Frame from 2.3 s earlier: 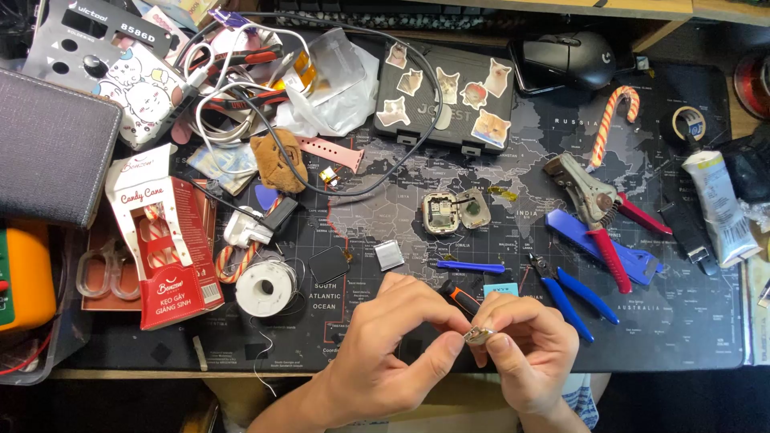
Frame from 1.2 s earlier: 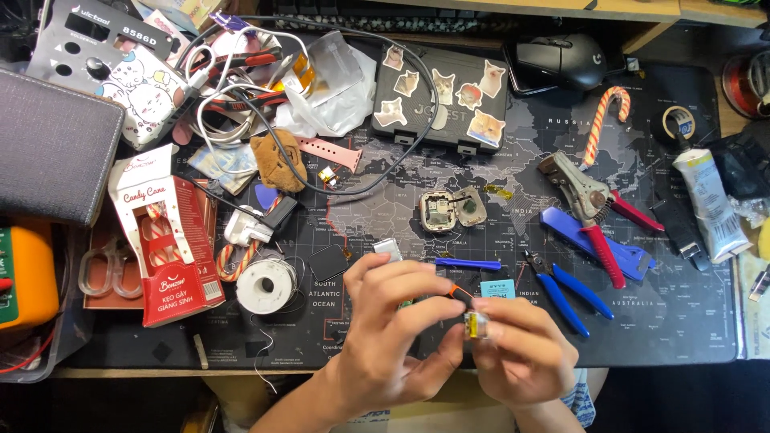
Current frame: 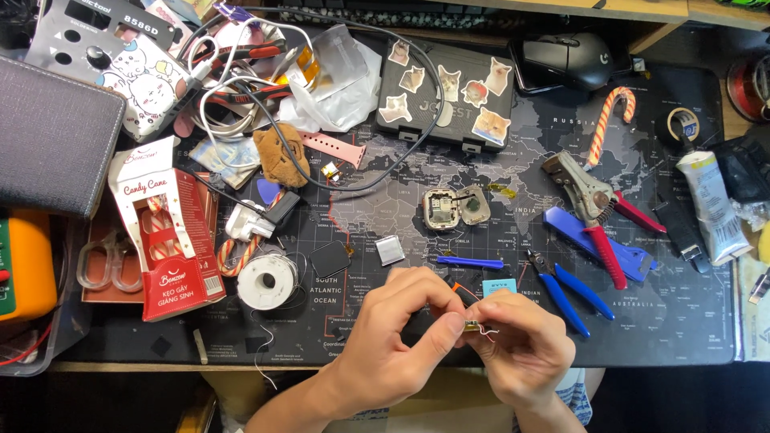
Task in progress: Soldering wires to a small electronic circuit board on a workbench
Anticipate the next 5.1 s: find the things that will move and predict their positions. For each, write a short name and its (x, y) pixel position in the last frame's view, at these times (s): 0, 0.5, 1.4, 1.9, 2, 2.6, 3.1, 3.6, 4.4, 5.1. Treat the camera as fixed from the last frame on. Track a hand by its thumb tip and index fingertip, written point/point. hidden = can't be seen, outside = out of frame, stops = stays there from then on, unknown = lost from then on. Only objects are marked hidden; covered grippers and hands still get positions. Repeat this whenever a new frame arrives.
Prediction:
small silver battery with circuit board: (473, 327) (481, 321) (474, 313) (477, 311) (477, 309) (478, 313) (475, 310) (480, 306) (476, 306) (478, 312)
left hand: (459, 315)/(456, 326) (462, 344)/(464, 339) (464, 335)/(472, 325) (467, 335)/(464, 328) (465, 335)/(467, 327) (458, 332)/(466, 325) (453, 322)/(464, 317) (457, 318)/(459, 336) (456, 319)/(459, 321) (452, 315)/(461, 335)
right hand: (466, 333)/(488, 311) (477, 325)/(517, 300) (474, 318)/(508, 311) (476, 323)/(508, 314) (475, 324)/(506, 318) (478, 321)/(509, 314) (473, 323)/(503, 308) (475, 316)/(508, 288) (471, 317)/(502, 296) (469, 320)/(498, 294)

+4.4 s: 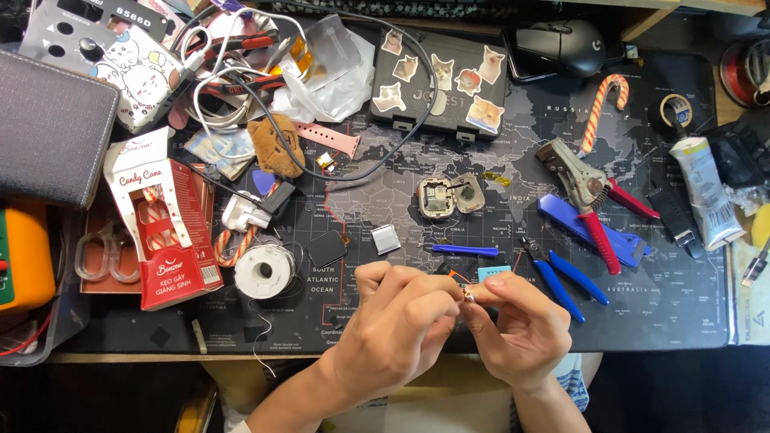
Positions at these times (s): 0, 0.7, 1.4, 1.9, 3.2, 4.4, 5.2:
small silver battery with circuit board: (468, 293) (470, 300) (487, 283) (487, 291) (499, 338) (497, 349) (498, 336)
left hand: (447, 305)/(449, 307) (444, 302)/(452, 321) (444, 286)/(458, 274) (456, 300)/(447, 302) (494, 348)/(482, 333) (488, 353)/(482, 334) (482, 334)/(475, 326)
right hand: (464, 306)/(494, 284) (462, 308)/(490, 281) (490, 290)/(512, 266) (486, 295)/(505, 276) (490, 355)/(512, 350) (479, 357)/(514, 343) (502, 364)/(511, 326)

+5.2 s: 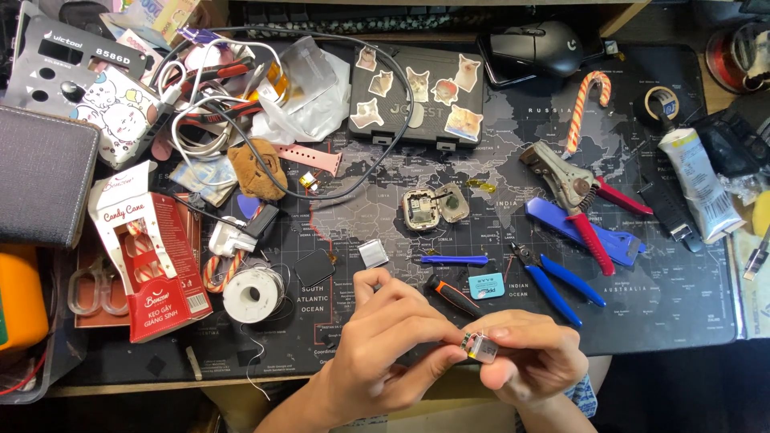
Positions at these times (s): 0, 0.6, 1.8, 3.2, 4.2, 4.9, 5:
small silver battery with circuit board: (481, 349) (483, 348) (488, 353) (486, 374) (487, 378) (473, 347) (469, 343)
left hand: (462, 349)/(456, 341) (465, 350)/(457, 343) (472, 358)/(461, 343) (467, 381)/(470, 354) (466, 381)/(473, 358) (451, 341)/(456, 338) (458, 354)/(450, 343)
right hand: (489, 377)/(498, 336) (491, 369)/(501, 334) (505, 373)/(503, 336) (507, 390)/(499, 388) (506, 395)/(505, 391) (476, 374)/(474, 368) (468, 363)/(470, 359)

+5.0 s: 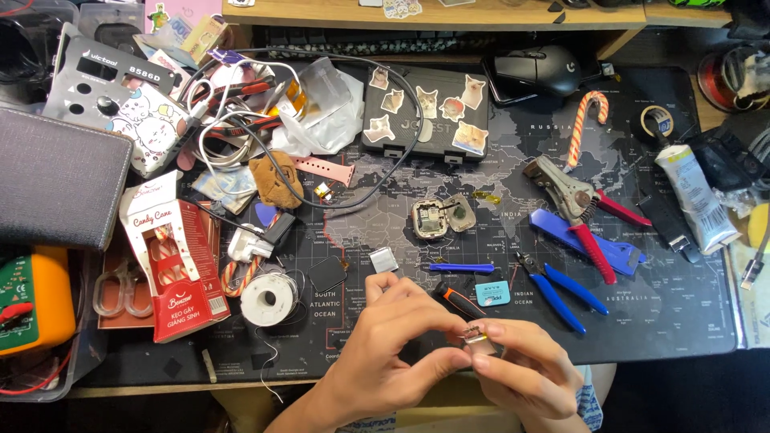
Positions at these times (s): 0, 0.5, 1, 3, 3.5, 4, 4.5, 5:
small silver battery with circuit board: (479, 343) (469, 335) (457, 332) (438, 330) stops
black-handled soldering iron: hidden hidden hidden hidden (654, 390) (585, 410) (570, 381) (557, 385)
strand of solder wire: (263, 366) (263, 366) (263, 366) (263, 366) (263, 366) (263, 366) (361, 329) (363, 311)
left hand: (470, 350)/(462, 340) (460, 340)/(453, 340) (450, 336)/(447, 331) (299, 304)/(300, 297) (314, 313)/(309, 305) (290, 410)/(303, 397) (445, 374)/(432, 361) (421, 348)/(429, 337)
right hand: (477, 363)/(479, 359) (475, 357)/(487, 340) (461, 341)/(466, 350) (717, 380)/(690, 366) (656, 415)/(659, 389) (602, 431)/(583, 400) (565, 373)/(566, 364) (558, 384)/(563, 377)

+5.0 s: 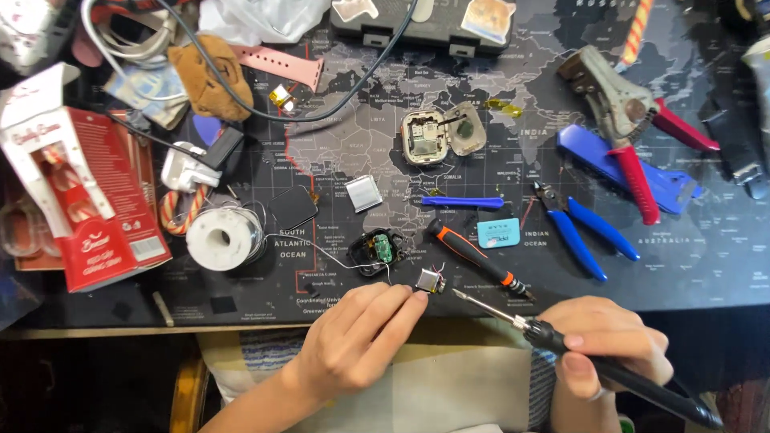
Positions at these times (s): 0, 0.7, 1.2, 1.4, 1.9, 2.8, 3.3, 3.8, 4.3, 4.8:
black-handled soldering iron: (571, 350) (564, 346) (565, 345) (564, 344) (556, 339) (540, 334) (537, 333) (535, 332) stops
strand of solder wire: (337, 261) (320, 273) (321, 274) (323, 272) (321, 269) (320, 267) (322, 267) (322, 268) (321, 266) (323, 274)
left hand: (408, 308)/(418, 295) (425, 319)/(410, 305) (405, 334)/(407, 321) (413, 322)/(408, 314) (432, 304)/(420, 302) (421, 295)/(421, 299) (422, 294)/(422, 298) (423, 295)/(424, 296) (435, 314)/(419, 307) (414, 285)/(418, 275)
right hand: (574, 351)/(580, 340) (577, 352)/(582, 344) (576, 356)/(582, 346) (578, 352)/(581, 344) (573, 347)/(579, 338) (554, 341)/(557, 335) (546, 339)/(554, 334) (544, 338)/(549, 335) stops

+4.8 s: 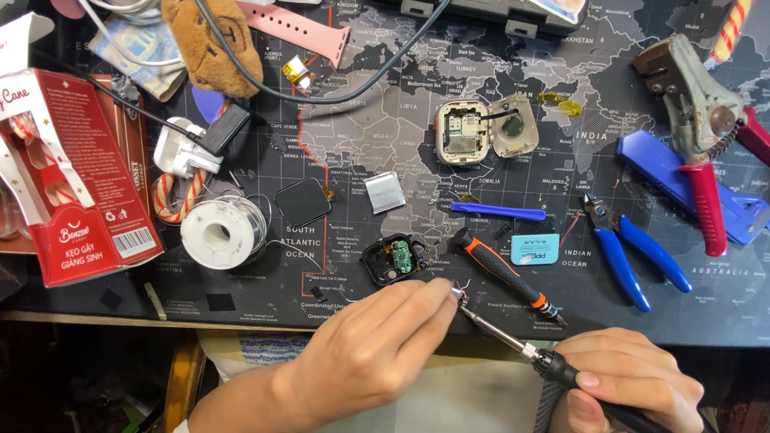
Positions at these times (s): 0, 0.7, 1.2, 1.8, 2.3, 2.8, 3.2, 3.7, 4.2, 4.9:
strand of solder wire: (337, 289) (350, 292) stops
left hand: (442, 313)/(446, 298) (453, 311)/(452, 297) (454, 315)/(454, 297) (454, 312)/(454, 294) (457, 312)/(453, 298) (457, 310)/(454, 300) stops
right hand: (580, 383)/(583, 378) (588, 380)/(592, 381) (594, 381)/(592, 378) (595, 387)/(594, 377) (603, 392)/(600, 379) (609, 393)/(605, 381) (608, 394)/(600, 378) (600, 390)/(597, 377) (599, 383)/(602, 371) (591, 383)/(592, 371)

